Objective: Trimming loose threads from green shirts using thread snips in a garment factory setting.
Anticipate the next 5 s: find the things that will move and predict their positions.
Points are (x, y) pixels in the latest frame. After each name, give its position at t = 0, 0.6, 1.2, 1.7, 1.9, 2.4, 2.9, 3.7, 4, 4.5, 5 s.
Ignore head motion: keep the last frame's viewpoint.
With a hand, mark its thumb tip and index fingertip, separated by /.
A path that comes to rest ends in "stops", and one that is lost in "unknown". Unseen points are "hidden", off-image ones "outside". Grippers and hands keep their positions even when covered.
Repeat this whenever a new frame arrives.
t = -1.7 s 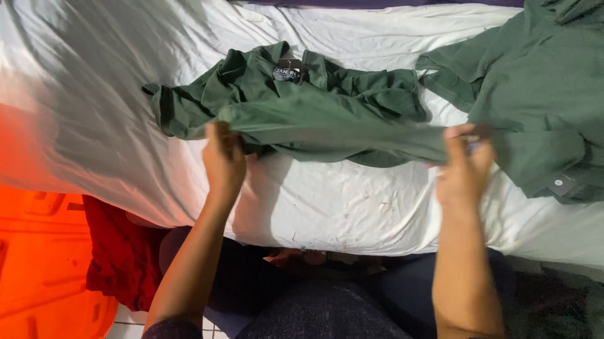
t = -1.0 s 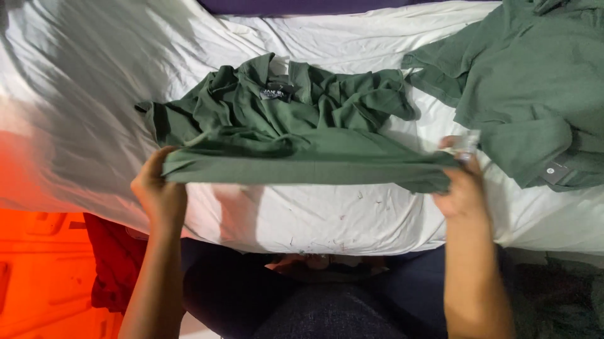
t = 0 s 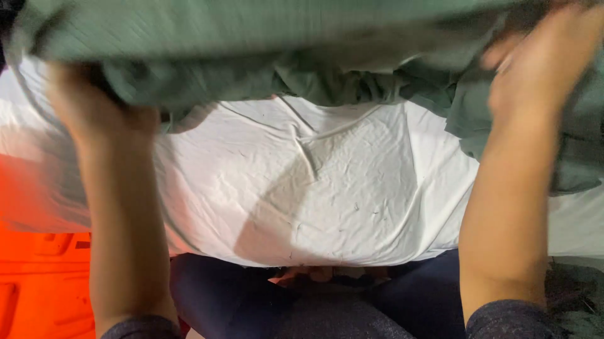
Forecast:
green polo shirt: (283, 42) (282, 110) (289, 123) (284, 112) (285, 111) (284, 118) (283, 125) stops
purple-handled thread snips: (441, 137) (440, 154) (384, 228) (398, 160) (415, 164) (385, 173) (365, 182) (409, 190) (376, 221) (382, 176) (395, 171)
left hand: (115, 57)/(124, 35) (210, 186)/(197, 162) (321, 281)/(313, 289) (260, 179)/(254, 160) (257, 182)/(254, 184) (242, 201)/(244, 205) (227, 206)/(234, 209) (201, 213)/(203, 208) (181, 214)/(184, 201) (294, 197)/(300, 186) (330, 180)/(327, 185)
right hand: (542, 10)/(542, 17) (422, 151)/(425, 139) (365, 221)/(355, 222) (372, 164)/(392, 148) (407, 155)/(407, 156) (379, 174)/(379, 164) (365, 184)/(359, 172) (405, 194)/(410, 185) (382, 224)/(374, 209) (381, 180)/(383, 173) (388, 175)/(389, 172)

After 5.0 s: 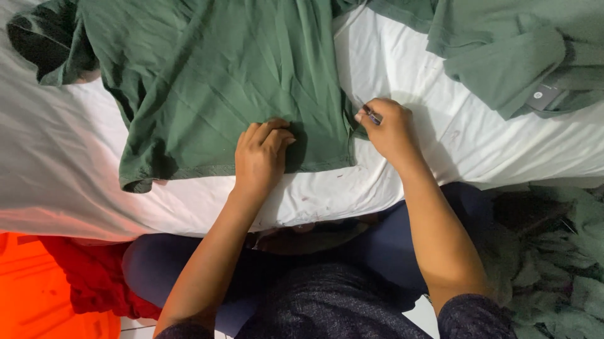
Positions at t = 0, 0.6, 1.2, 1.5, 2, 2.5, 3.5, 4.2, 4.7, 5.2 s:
green polo shirt: (217, 73) (222, 71) (223, 72) (224, 74) (223, 73) (222, 77) (232, 82) (224, 77) (221, 75) (214, 71)
purple-handled thread snips: (369, 112) (378, 185) (381, 129) (373, 137) (377, 136) (378, 160) (362, 155) (359, 160) (314, 171) (300, 162)
left hand: (291, 134)/(288, 140) (323, 242)/(317, 224) (357, 126)/(337, 124) (335, 119)/(335, 122) (320, 118)/(322, 122) (315, 115)/(316, 119) (346, 171)/(347, 140) (312, 142)/(310, 143) (287, 141)/(289, 144) (275, 145)/(278, 147)
right hand: (361, 118)/(362, 115) (360, 184)/(353, 187) (377, 137)/(372, 133) (371, 139)/(368, 137) (363, 126)/(366, 127) (359, 164)/(362, 162) (349, 153)/(347, 157) (360, 153)/(338, 153) (319, 158)/(310, 176) (299, 150)/(294, 167)

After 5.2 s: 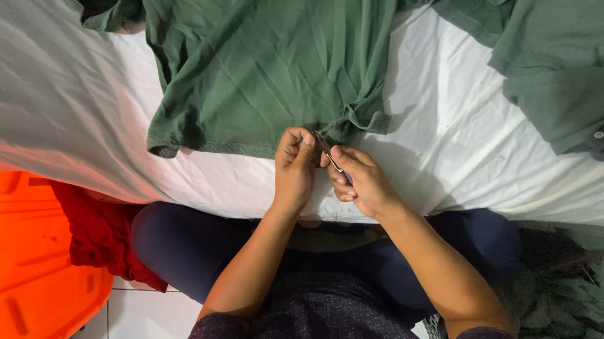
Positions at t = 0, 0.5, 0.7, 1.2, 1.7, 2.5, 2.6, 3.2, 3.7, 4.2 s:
green polo shirt: (266, 45) (258, 44) (260, 42) (262, 42) (267, 43) (277, 43) stops
purple-handled thread snips: (332, 157) (326, 153) (327, 150) (407, 131) (374, 150) (384, 153) (385, 154) (384, 150) stops
left hand: (311, 135)/(312, 137) (306, 134)/(308, 136) (303, 135)/(305, 138) (320, 192)/(306, 205) (323, 123)/(323, 110) (354, 123)/(351, 118) (356, 127)/(353, 124) (347, 121)/(346, 124) (356, 126)/(355, 126) (347, 124)/(349, 127)
right hand: (335, 145)/(325, 161) (327, 140)/(319, 158) (326, 136)/(319, 156) (378, 140)/(387, 112) (370, 151)/(368, 149) (379, 160)/(378, 153) (380, 161)/(379, 152) (389, 134)/(366, 136) (384, 136)/(366, 137) (383, 138)/(365, 139)

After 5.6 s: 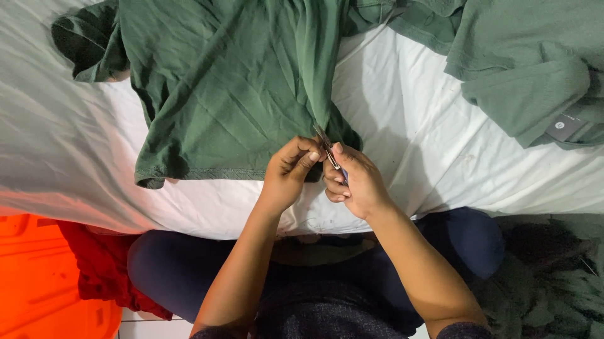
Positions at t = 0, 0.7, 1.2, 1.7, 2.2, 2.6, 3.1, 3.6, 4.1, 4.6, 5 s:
green polo shirt: (231, 73) (230, 72) (229, 73) (228, 76) (224, 80) (222, 81) (224, 79) stops
purple-handled thread snips: (332, 157) (335, 160) (334, 161) (338, 167) (335, 167) (332, 169) (346, 204) (362, 176) (345, 178) (331, 165) (331, 164)
left hand: (317, 151)/(319, 155) (320, 155)/(320, 160) (320, 159)/(320, 162) (316, 160)/(316, 165) (313, 165)/(311, 170) (307, 170)/(309, 174) (283, 171)/(283, 187) (333, 134)/(326, 127) (313, 139)/(318, 146) (314, 145)/(317, 152) (315, 146)/(317, 153)
right hand: (336, 141)/(326, 157) (341, 147)/(326, 163) (339, 147)/(322, 162) (341, 152)/(327, 168) (342, 152)/(321, 166) (339, 158)/(320, 170) (345, 185)/(329, 193) (367, 167)/(347, 172) (350, 168)/(332, 177) (337, 153)/(321, 166) (336, 152)/(322, 166)

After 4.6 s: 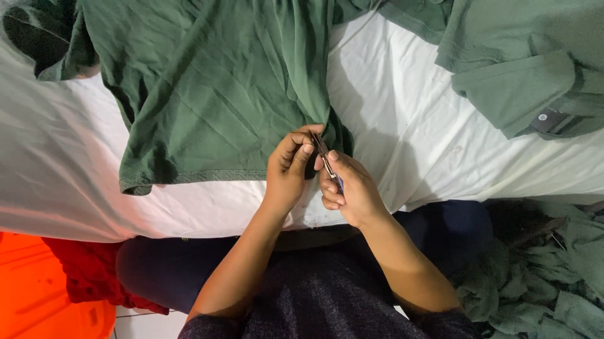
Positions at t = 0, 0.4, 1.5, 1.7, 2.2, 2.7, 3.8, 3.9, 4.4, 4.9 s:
green polo shirt: (212, 75) (213, 76) (215, 82) (216, 81) (213, 79) (211, 81) (209, 82) (208, 81) (205, 74) (201, 71)
purple-handled thread snips: (327, 163) (326, 162) (358, 152) (365, 153) (348, 175) (335, 168) (323, 179) (324, 181) hidden hidden
left hand: (309, 144)/(312, 151) (310, 144)/(311, 152) (318, 183)/(309, 153) (316, 163)/(317, 146) (316, 165)/(312, 157) (302, 164)/(306, 162) (316, 171)/(315, 167) (315, 168)/(315, 166) (296, 156)/(296, 154) (301, 157)/(301, 156)
right hand: (332, 151)/(316, 164) (331, 150)/(317, 164) (341, 152)/(347, 149) (346, 152)/(352, 150) (323, 168)/(334, 161) (312, 166)/(318, 163) (312, 169)/(315, 172) (312, 177)/(316, 175) (346, 289)/(359, 283) (310, 223)/(310, 217)

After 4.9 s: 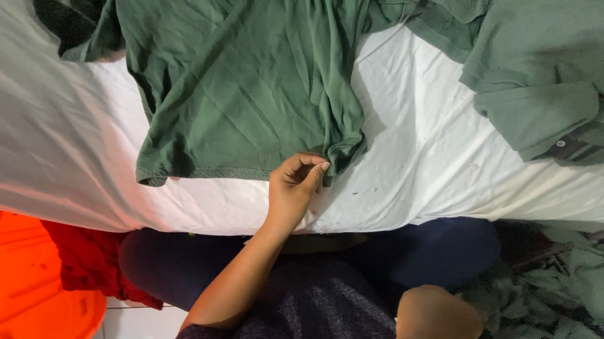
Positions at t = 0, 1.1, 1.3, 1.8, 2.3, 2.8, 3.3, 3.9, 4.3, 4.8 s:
green polo shirt: (238, 70) (249, 81) (249, 80) (252, 80) (252, 81) (253, 80) (252, 80) stops
purple-handled thread snips: hidden (342, 200) (341, 202) (340, 204) (338, 204) (340, 203) (341, 204) (380, 169) (370, 169) (371, 172)
left hand: (327, 164)/(326, 163) (335, 179)/(337, 184) (334, 177)/(337, 184) (333, 177)/(337, 185) (332, 176)/(336, 186) (332, 177)/(334, 186) (327, 185)/(326, 194) (334, 243)/(315, 243) (341, 172)/(333, 150) (330, 160)/(333, 145)
right hand: (339, 232)/(337, 226) (350, 192)/(333, 202) (348, 192)/(331, 203) (344, 193)/(331, 206) (344, 193)/(330, 206) (344, 194)/(331, 207) (345, 194)/(332, 206) (359, 169)/(365, 159) (352, 162)/(352, 165) (347, 165)/(357, 156)

